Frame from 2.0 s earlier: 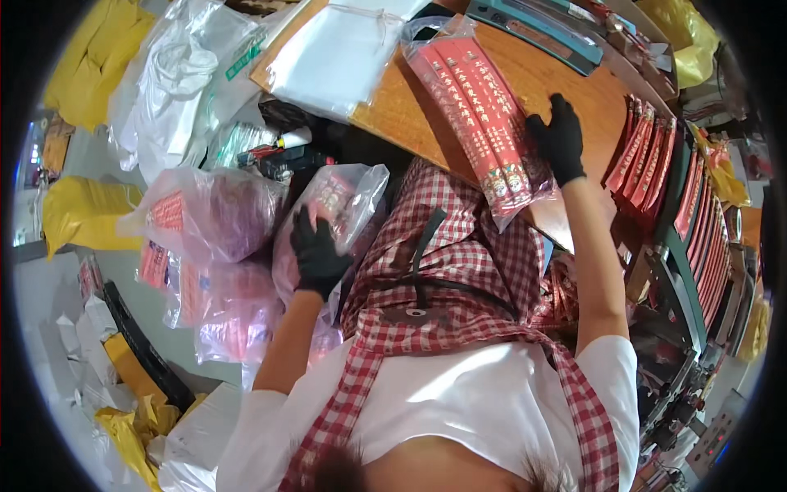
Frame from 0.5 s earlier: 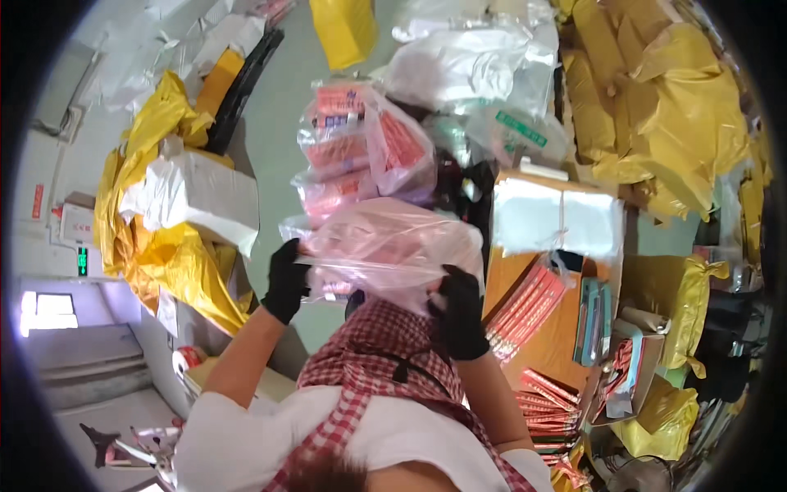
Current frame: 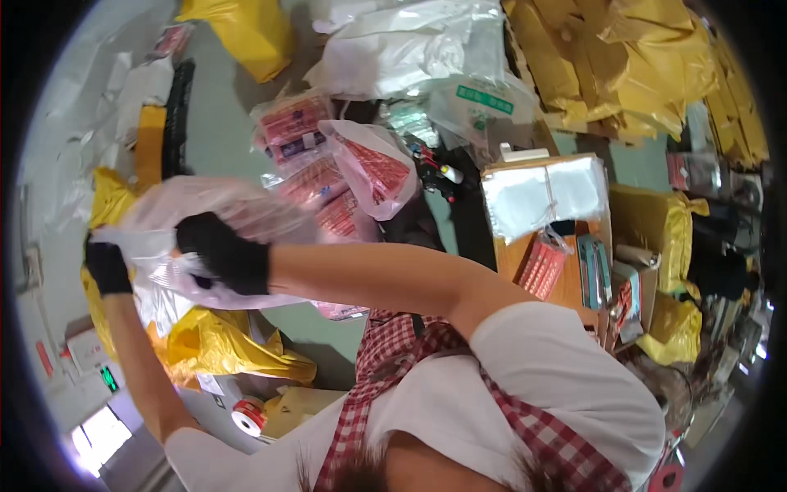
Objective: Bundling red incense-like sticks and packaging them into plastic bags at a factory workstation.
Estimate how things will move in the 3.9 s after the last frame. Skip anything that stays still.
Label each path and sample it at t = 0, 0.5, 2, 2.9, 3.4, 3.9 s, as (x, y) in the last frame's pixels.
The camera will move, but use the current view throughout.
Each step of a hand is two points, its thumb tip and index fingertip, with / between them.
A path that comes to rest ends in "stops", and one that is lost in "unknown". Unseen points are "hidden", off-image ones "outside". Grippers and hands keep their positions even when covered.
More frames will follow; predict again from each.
large translucent bag of red packets: (221, 234) (314, 152) hidden hidden hidden hidden
bagged pack of red stick packets: (541, 268) (541, 268) (551, 281) (555, 270) stops
bundle of red stick packets: (572, 369) (572, 369) (572, 369) (580, 355) (576, 349) (565, 353)
left hand: (142, 191)/(143, 180) (352, 221)/(361, 205) (528, 320)/(537, 322) (584, 355)/(590, 333) (592, 352)/(597, 333) (586, 348)/(581, 347)
right hand: (218, 218)/(220, 215) (512, 282)/(515, 286) (443, 327)/(437, 318) (580, 358)/(579, 367) (589, 367)/(580, 371) (576, 352)/(579, 349)

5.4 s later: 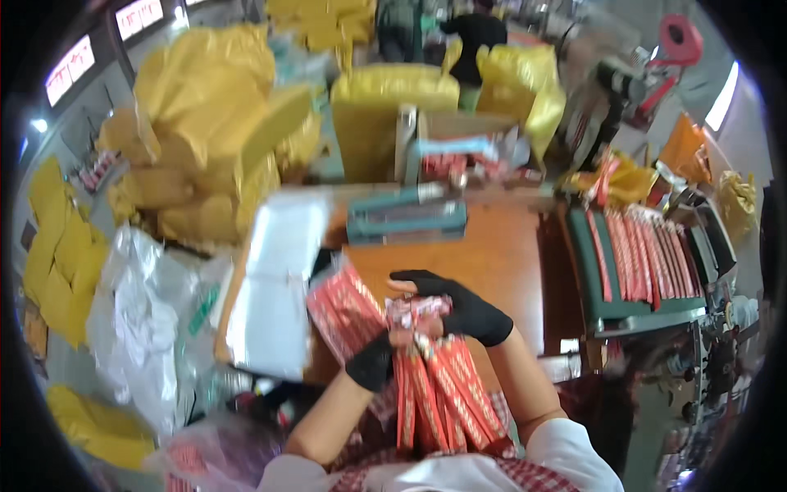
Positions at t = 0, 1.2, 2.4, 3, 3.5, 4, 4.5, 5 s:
bundle of red stick packets: (437, 381) (410, 394) (411, 377) (441, 383) (463, 395) (470, 383) (459, 388) (456, 371)
clear plastic bag: hidden (269, 323) (324, 302) (368, 309) (383, 316) (457, 272) (445, 274) (459, 270)
left hand: (422, 327)/(433, 308) (287, 365)/(277, 342) (307, 321)/(309, 316) (341, 295)/(346, 299) (464, 294)/(460, 297) (448, 338)/(442, 340) (463, 345)/(458, 344) (445, 346)/(436, 347)
right hand: (425, 328)/(401, 291) (379, 326)/(366, 326) (395, 302)/(385, 306) (451, 303)/(431, 299) (457, 305)/(434, 280) (470, 297)/(459, 251) (453, 297)/(441, 290) (474, 316)/(461, 305)

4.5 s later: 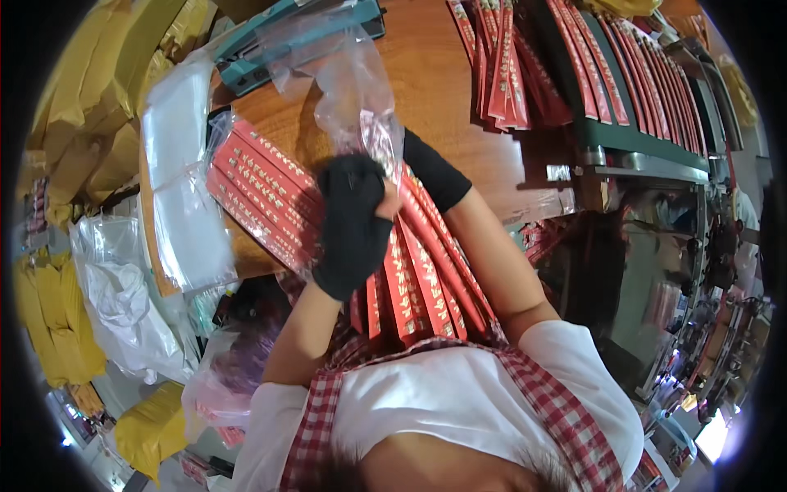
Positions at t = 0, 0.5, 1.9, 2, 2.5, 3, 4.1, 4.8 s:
bundle of red stick packets: (412, 246) (400, 221) (430, 210) (444, 205) (421, 185) (434, 200) (429, 194) (402, 215)
clear plastic bag: (350, 92) (373, 81) (391, 66) (394, 64) (385, 64) (380, 83) (386, 75) (353, 89)
left hand: (393, 192)/(385, 192) (374, 193)/(363, 197) (410, 156)/(406, 132) (402, 149)/(391, 136) (428, 159)/(400, 139) (405, 218)/(399, 184) (405, 173)/(400, 175) (370, 167)/(362, 144)
right hand: (378, 120)/(363, 113) (411, 141)/(392, 128) (459, 202)/(437, 186) (472, 194)/(451, 186) (441, 177)/(445, 146) (441, 157)/(467, 133) (417, 165)/(466, 118) (390, 162)/(403, 105)

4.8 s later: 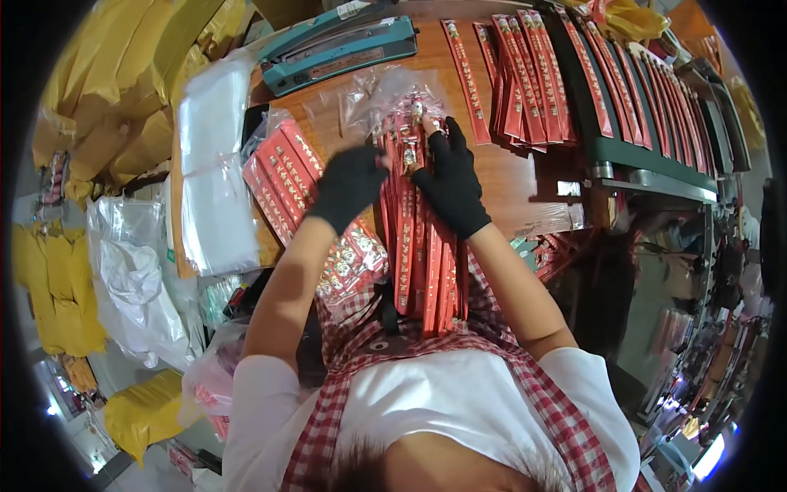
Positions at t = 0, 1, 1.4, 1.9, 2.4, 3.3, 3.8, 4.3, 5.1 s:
bundle of red stick packets: (421, 219) (409, 233) (398, 225) (389, 235) (395, 214) (405, 219) (413, 210) (420, 222) (393, 219)
clear plastic bag: (384, 101) (372, 110) (364, 123) (364, 130) (366, 110) (373, 108) (381, 122) (393, 123) (370, 155)
left hand: (395, 173)/(388, 152) (436, 139)/(438, 132) (399, 166)/(395, 164) (409, 177)/(405, 170) (357, 153)/(354, 140) (371, 139)/(369, 137) (368, 178)/(364, 152) (379, 178)/(381, 158) (353, 237)/(345, 220)
right hand: (412, 170)/(427, 119) (392, 190)/(410, 140) (416, 197)/(429, 171) (409, 185)/(414, 174) (426, 148)/(432, 144) (388, 159)/(410, 149) (435, 155)/(440, 155) (426, 168)/(422, 158) (416, 262)/(417, 233)

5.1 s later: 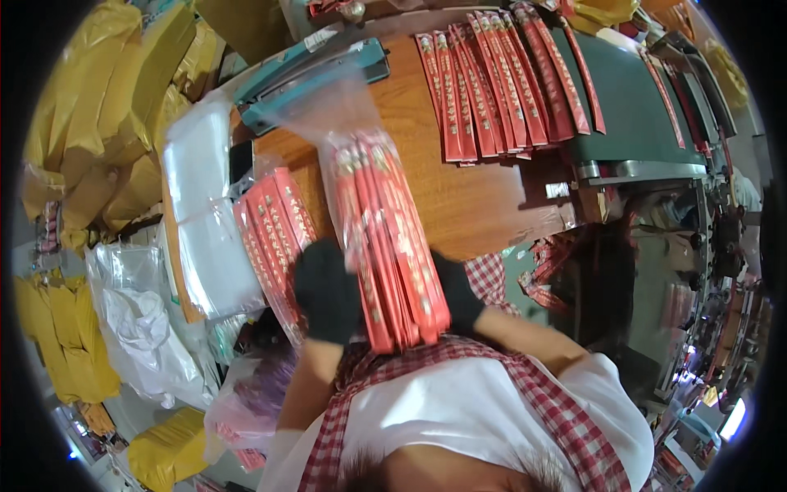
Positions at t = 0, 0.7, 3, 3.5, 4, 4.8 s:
bundle of red stick packets: (387, 240) (297, 158) stops
clear plastic bag: (357, 178) (295, 152) stops
bundle of red stick packets: (492, 89) (492, 89) (346, 275) (279, 360) (307, 334) (258, 321)
clear plastic bag: hidden hidden hidden hidden (207, 272) (198, 251)
left hand: (350, 266)/(339, 250) (342, 288)/(333, 269) (344, 229)/(361, 169) (270, 314)/(292, 239) (245, 292)/(235, 281) (224, 254)/(229, 251)
right hand: (414, 281)/(412, 253) (531, 220)/(543, 212) (333, 207)/(303, 124) (267, 291)/(257, 264) (297, 240)/(283, 238) (241, 257)/(240, 247)

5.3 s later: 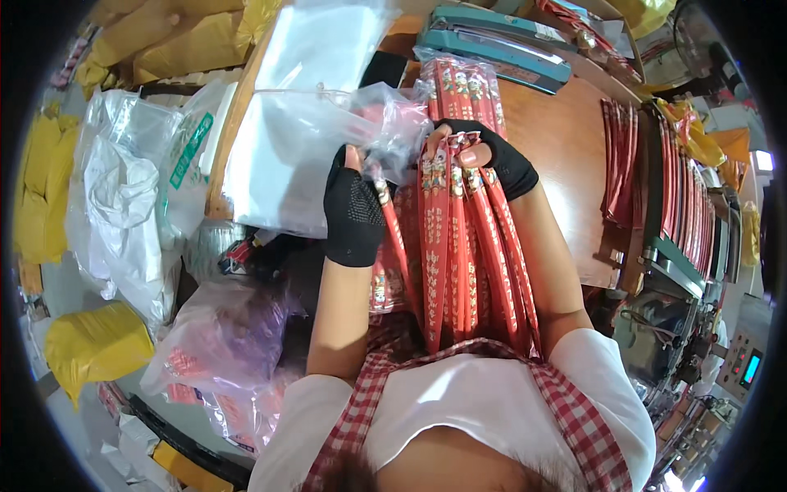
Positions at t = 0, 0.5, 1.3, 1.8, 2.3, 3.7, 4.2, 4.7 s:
bundle of red stick packets: (473, 240) (515, 243) (552, 265) (535, 280) (522, 277) (567, 217) (565, 215) (548, 187)
clear plastic bag: (363, 125) (414, 133) (486, 118) (554, 149) (518, 147) (575, 181) (576, 194) (556, 158)
single red stick packet: (396, 240) (396, 250) (475, 161) (492, 175) (506, 188) (540, 98) (556, 301) (505, 248)
left hand: (344, 146)/(358, 144) (429, 237)/(416, 224) (537, 115)/(524, 106) (588, 215)/(588, 210) (533, 234)/(521, 232) (541, 127)/(528, 117) (555, 249)/(560, 243) (507, 226)/(502, 216)
right hand: (469, 155)/(435, 147) (542, 156)/(512, 142) (608, 200)/(584, 181) (588, 179)/(574, 138) (544, 232)/(531, 208) (558, 263)/(585, 241) (543, 334)/(550, 328) (547, 238)/(549, 228)

